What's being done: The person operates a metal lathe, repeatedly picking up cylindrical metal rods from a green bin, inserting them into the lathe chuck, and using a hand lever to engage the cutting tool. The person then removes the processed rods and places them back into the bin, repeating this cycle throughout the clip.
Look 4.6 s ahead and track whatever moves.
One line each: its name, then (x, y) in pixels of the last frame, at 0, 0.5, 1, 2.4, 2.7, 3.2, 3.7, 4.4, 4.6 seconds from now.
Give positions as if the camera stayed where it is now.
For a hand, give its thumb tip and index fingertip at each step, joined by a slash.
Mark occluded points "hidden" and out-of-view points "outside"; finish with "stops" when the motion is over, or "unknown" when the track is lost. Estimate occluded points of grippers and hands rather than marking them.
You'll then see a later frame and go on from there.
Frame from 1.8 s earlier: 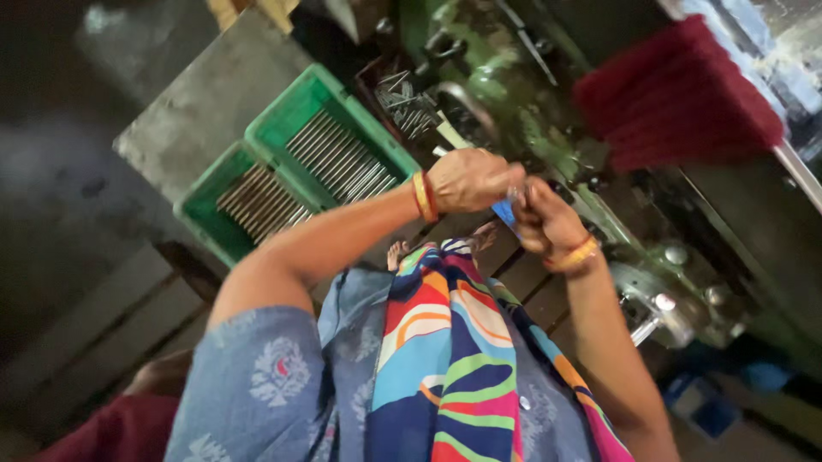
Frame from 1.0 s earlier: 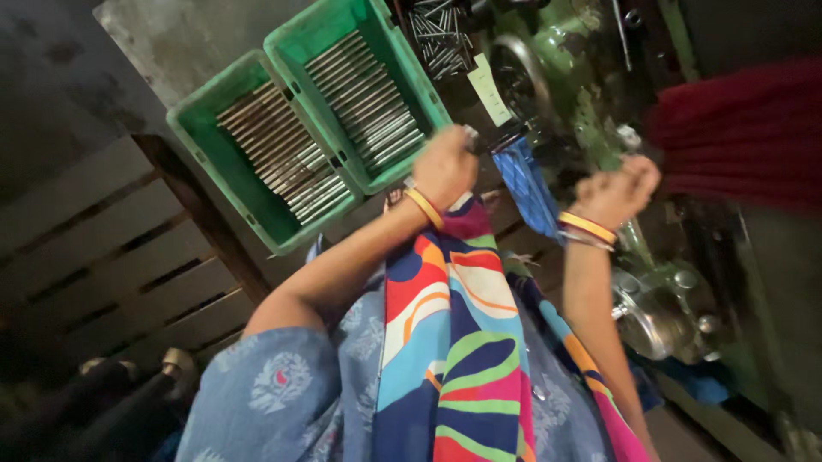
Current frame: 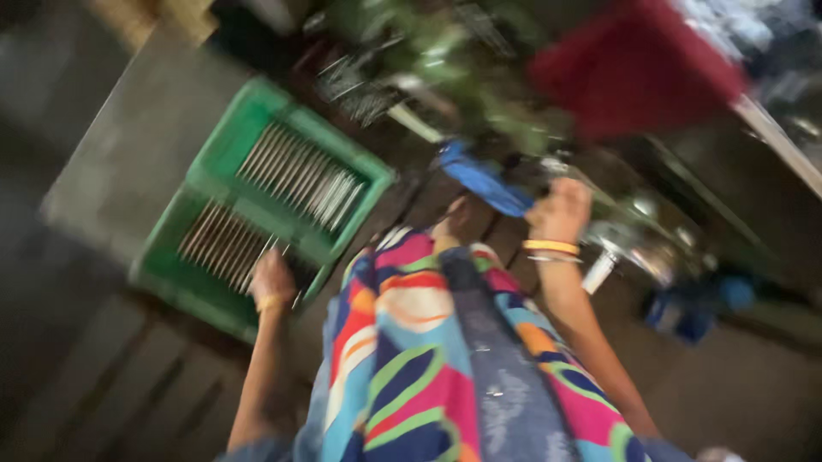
steel rod: (267, 252) (385, 219) (537, 177) hidden outside outside outside outside outside
metal lathe dog with tail pin: (555, 167) (532, 185) (532, 177) (567, 175) outside outside outside outside outside
left hand: (282, 262)/(278, 247) (316, 140)/(313, 117) (536, 198)/(552, 179) (653, 272)/(640, 255) outside outside outside outside outside
right hand: (580, 183)/(562, 187) (549, 204)/(543, 208) (539, 195)/(527, 197) (619, 247)/(605, 247) outside outside outside outside outside

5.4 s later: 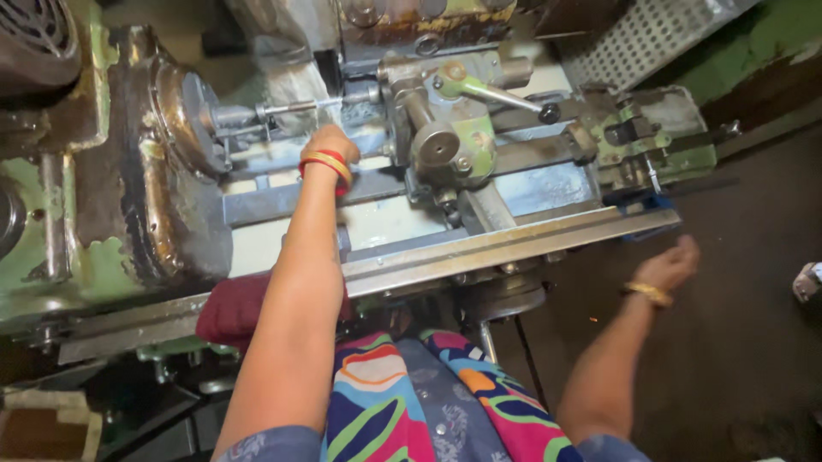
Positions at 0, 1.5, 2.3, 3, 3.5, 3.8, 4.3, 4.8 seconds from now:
steel rod: hidden hidden hidden hidden outside outside outside (281, 424)
metal lathe dog with tail pin: hidden (309, 424) (401, 339) (401, 349) (397, 344) (384, 362) (377, 369) (326, 380)
left hand: (354, 155)/(341, 147) (311, 444)/(296, 440) outside outside outside outside outside (291, 423)/(290, 404)
right hand: (691, 235)/(692, 224) (319, 425)/(321, 437) (436, 327)/(434, 327) (442, 331)/(441, 332) (436, 325)/(435, 327) (407, 349)/(411, 352) (399, 371)/(396, 380) (341, 394)/(341, 405)

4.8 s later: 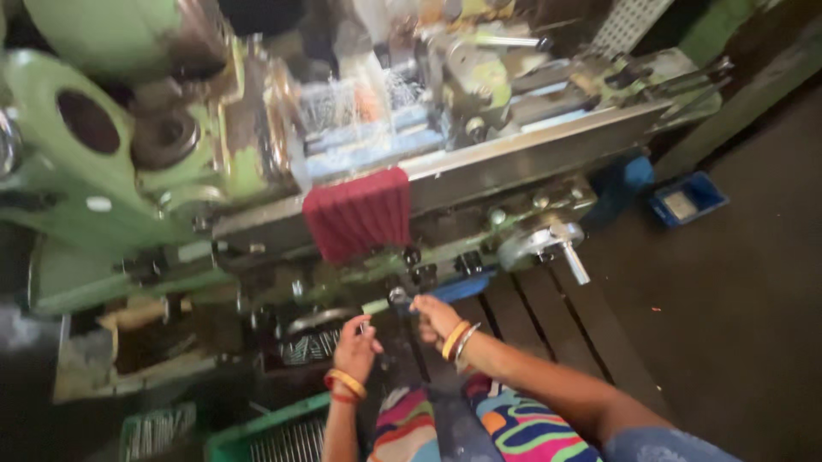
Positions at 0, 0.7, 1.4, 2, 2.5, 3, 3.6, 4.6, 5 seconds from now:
steel rod: (363, 329) (376, 289) (378, 317) hidden hidden (313, 369) (357, 179) (356, 63) (355, 63)
metal lathe dog with tail pin: (398, 296) (380, 289) (380, 320) hidden hidden (314, 367) (361, 171) (358, 67) (363, 67)
left hand: (372, 326)/(370, 313) (385, 290)/(381, 279) (385, 291)/(372, 301) unknown
right hand: (413, 296)/(413, 305) (404, 285)/(407, 286) (388, 319)/(397, 345) (544, 313)/(546, 312) (615, 320)/(616, 324) (529, 269)/(525, 272) (491, 104)/(490, 104) (546, 40)/(542, 36) (547, 40)/(544, 38)

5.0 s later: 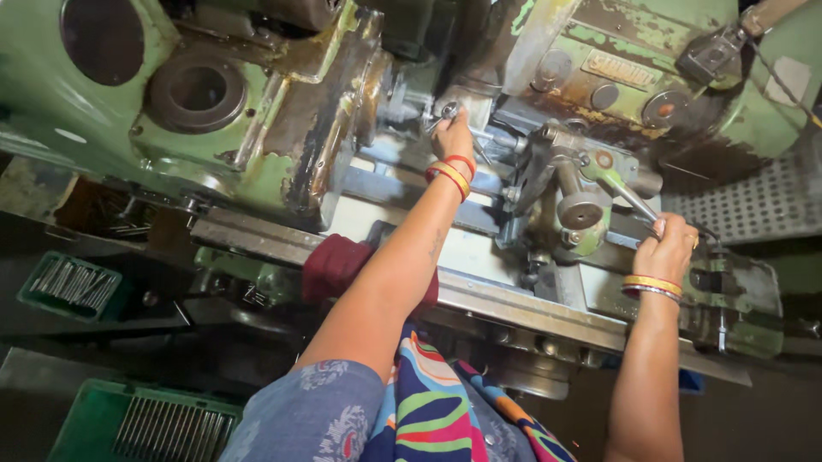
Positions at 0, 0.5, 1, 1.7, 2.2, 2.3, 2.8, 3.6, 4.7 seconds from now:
steel rod: (475, 132) (475, 132) (475, 132) (475, 132) (475, 132) (475, 132) (470, 147) (460, 150) hidden
steel rod: (448, 112) (453, 113) (448, 113) (446, 113) (445, 114) (446, 113) (433, 122) (460, 133) (455, 134)
metal lathe dog with tail pin: (453, 121) (453, 118) (453, 122) (452, 120) (451, 121) (451, 120) (428, 125) stops
left hand: (463, 102)/(463, 113) (466, 100)/(463, 114) (461, 105)/(461, 115) (459, 105)/(460, 112) (460, 104)/(460, 113) (461, 104)/(460, 112) (446, 105)/(448, 117) (434, 102)/(441, 114) (483, 180)/(478, 165)
right hand: (661, 229)/(659, 224) (660, 228)/(658, 223) (655, 233)/(657, 221) (656, 228)/(656, 220) (656, 231)/(656, 223) (658, 230)/(656, 222) (647, 240)/(648, 233) (659, 221)/(659, 224) (621, 351)/(608, 333)

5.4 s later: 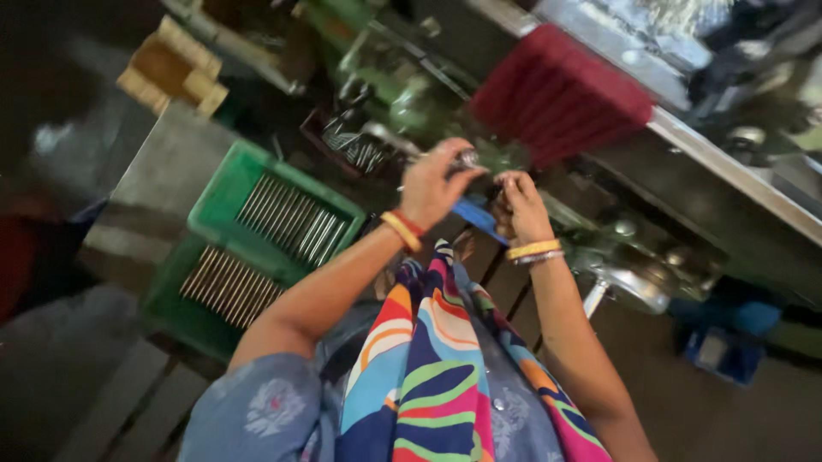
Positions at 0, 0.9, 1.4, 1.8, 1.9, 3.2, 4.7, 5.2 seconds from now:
steel rod: (466, 159) (458, 191) (365, 206) hidden hidden hidden hidden hidden
steel rod: hidden hidden hidden hidden hidden (367, 200) (457, 195) (410, 184)
metal lathe dog with tail pin: (462, 163) (452, 194) (543, 158) (566, 209) (581, 217) (464, 202) (450, 196) (407, 184)
left hand: (477, 166)/(464, 144) (462, 198)/(452, 176) (365, 220)/(362, 212) (315, 230)/(317, 236) (286, 226)/(290, 230) (371, 211)/(374, 204) (470, 196)/(446, 193) (435, 181)/(419, 188)
right hand: (512, 182)/(508, 186) (469, 192)/(460, 195) (556, 174)/(555, 176) (582, 224)/(576, 229) (594, 231)/(588, 236) (483, 214)/(477, 219) (481, 186)/(464, 202) (551, 211)/(535, 211)

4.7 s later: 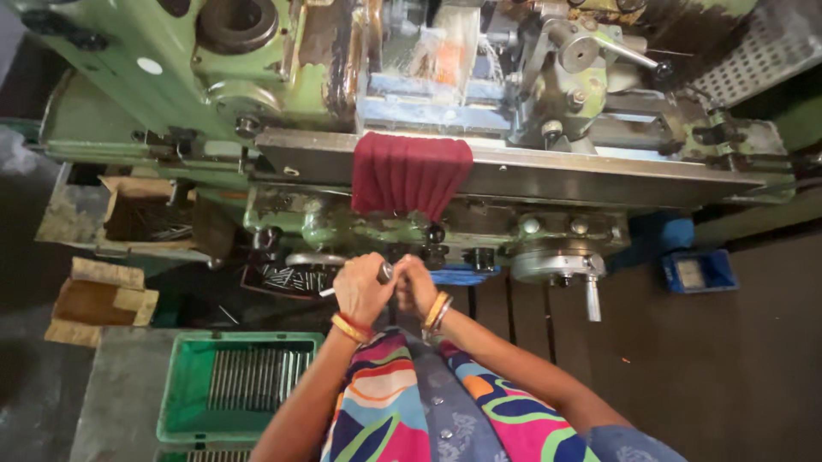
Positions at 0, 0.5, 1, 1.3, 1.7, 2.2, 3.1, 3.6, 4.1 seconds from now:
steel rod: (385, 271) (346, 282) (279, 309) (283, 302) (290, 322) (327, 280) (449, 26) (453, 17) (450, 16)
metal lathe dog with tail pin: (381, 275) (343, 283) (276, 312) (281, 304) (288, 325) (324, 281) (467, 49) (473, 33) (470, 31)
tailstock lever with black knob: (625, 53) (625, 53) (625, 53) (625, 53) (625, 53) (625, 53) (627, 36) (619, 46) (618, 46)
left hand: (395, 267)/(376, 274) (365, 270)/(356, 281) (300, 294)/(290, 312) (304, 287)/(291, 307) (311, 306)/(294, 327) (346, 268)/(328, 283) (466, 7)/(466, 18) (465, 4)/(469, 16) (460, 1)/(465, 12)
right hand: (403, 253)/(397, 272) (468, 241)/(457, 248) (526, 333)/(534, 336) (521, 307)/(527, 309) (514, 271)/(509, 278) (506, 236)/(501, 239) (668, 38)/(668, 29) (649, 71)/(651, 61) (649, 78)/(651, 62)

